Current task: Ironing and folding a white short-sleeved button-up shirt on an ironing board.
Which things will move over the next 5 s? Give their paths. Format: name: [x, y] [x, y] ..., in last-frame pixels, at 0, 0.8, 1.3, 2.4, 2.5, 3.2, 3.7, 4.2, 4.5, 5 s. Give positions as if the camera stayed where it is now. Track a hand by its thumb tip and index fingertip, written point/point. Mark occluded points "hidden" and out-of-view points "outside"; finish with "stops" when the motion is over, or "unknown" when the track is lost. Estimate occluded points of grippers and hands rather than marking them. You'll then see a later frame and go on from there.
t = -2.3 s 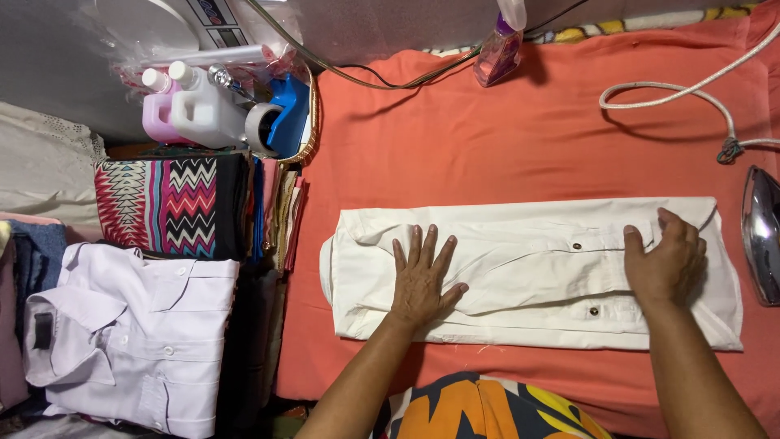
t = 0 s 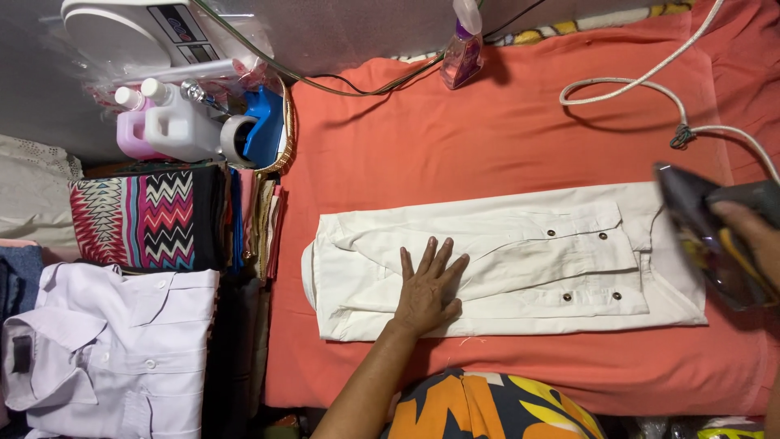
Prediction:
grey corded clothes iron: [719, 238] [548, 282] [492, 277] [416, 242] [414, 240] [381, 224] [388, 211] [461, 192] [491, 189] [539, 187]
left hand: [456, 305]/[463, 253] [426, 286]/[393, 258] [359, 234]/[349, 241] [336, 229]/[326, 215] [333, 224]/[318, 211] [322, 225]/[315, 221] [326, 231]/[327, 229] [375, 257]/[356, 234] [420, 258]/[399, 226] [422, 263]/[400, 226]
right hand: [699, 214]/[717, 228] [515, 289]/[537, 267] [464, 273]/[492, 259] [392, 249]/[414, 231] [389, 246]/[411, 228] [360, 241]/[377, 220] [370, 225]/[386, 204] [439, 204]/[458, 184] [467, 202]/[486, 180] [511, 199]/[530, 174]

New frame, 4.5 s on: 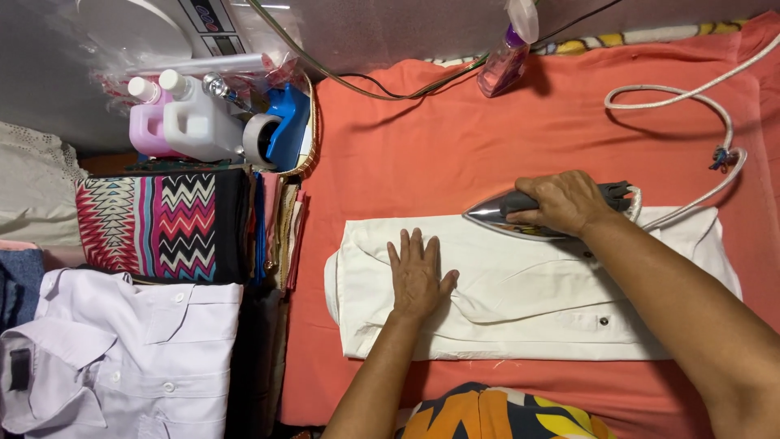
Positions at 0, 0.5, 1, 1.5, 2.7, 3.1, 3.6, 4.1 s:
grey corded clothes iron: [546, 211] [593, 210] [675, 208] [728, 235] [774, 245] stops
white shirt with dark buttons: [530, 287] [530, 287] [530, 287] [530, 287] [542, 274] [548, 278] [542, 288] [539, 283]
left hand: [453, 274]/[431, 239] [454, 279]/[432, 239] [455, 279]/[433, 239] [456, 279]/[434, 239] [452, 330]/[443, 323] [458, 376]/[455, 361] [461, 301]/[452, 322] [450, 277]/[447, 296]
right hand: [510, 220]/[531, 197] [555, 218]/[576, 193] [627, 209]/[655, 188] [687, 219]/[727, 205] [520, 336]/[513, 310] [555, 339]/[526, 303] [569, 387]/[546, 356] [495, 336]/[487, 317]

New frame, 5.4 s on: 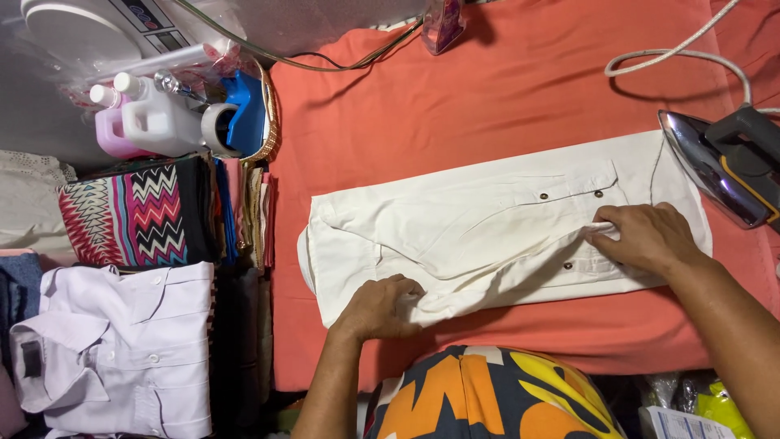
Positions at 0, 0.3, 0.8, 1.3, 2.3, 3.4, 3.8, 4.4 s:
grey corded clothes iron: [724, 167] [724, 167] [724, 167] [724, 167] [724, 167] [724, 167] [724, 167] [746, 182]
left hand: [418, 339]/[417, 297] [397, 283]/[400, 275] [402, 249]/[400, 239] [408, 253]/[408, 250] [378, 257]/[372, 266] [411, 268]/[372, 230] [397, 246]/[381, 219] [458, 271]/[463, 225]
right hand: [593, 242]/[599, 228] [604, 233]/[605, 222] [589, 218]/[590, 211] [522, 218]/[520, 201] [413, 238]/[412, 234] [526, 254]/[565, 206] [686, 148]/[754, 116] [750, 147]/[760, 148]

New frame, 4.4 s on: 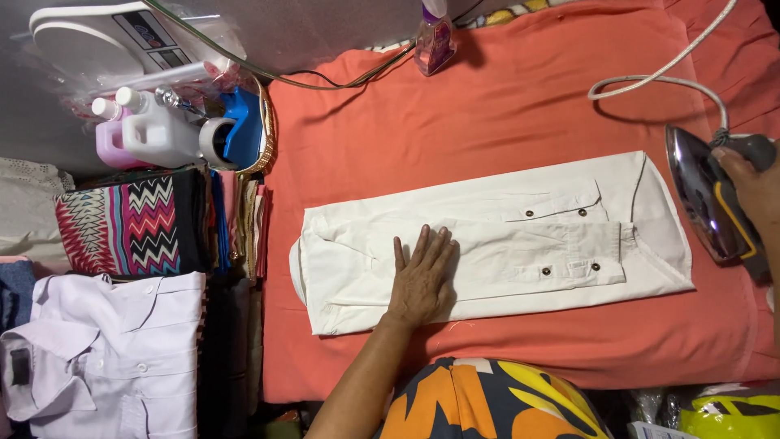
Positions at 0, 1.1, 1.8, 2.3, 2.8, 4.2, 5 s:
grey corded clothes iron: [719, 198] [566, 262] [527, 291] [511, 294] [500, 288] [505, 261] [619, 265]
left hand: [444, 283]/[449, 238] [468, 300]/[442, 238] [382, 306]/[364, 276] [332, 321]/[308, 317] [324, 326]/[307, 313] [406, 292]/[384, 252] [431, 282]/[426, 242]
right hand: [720, 164]/[731, 165] [525, 265]/[549, 243] [490, 294]/[516, 270] [476, 298]/[501, 277] [464, 287]/[494, 268] [483, 246]/[522, 236] [580, 251]/[622, 237]

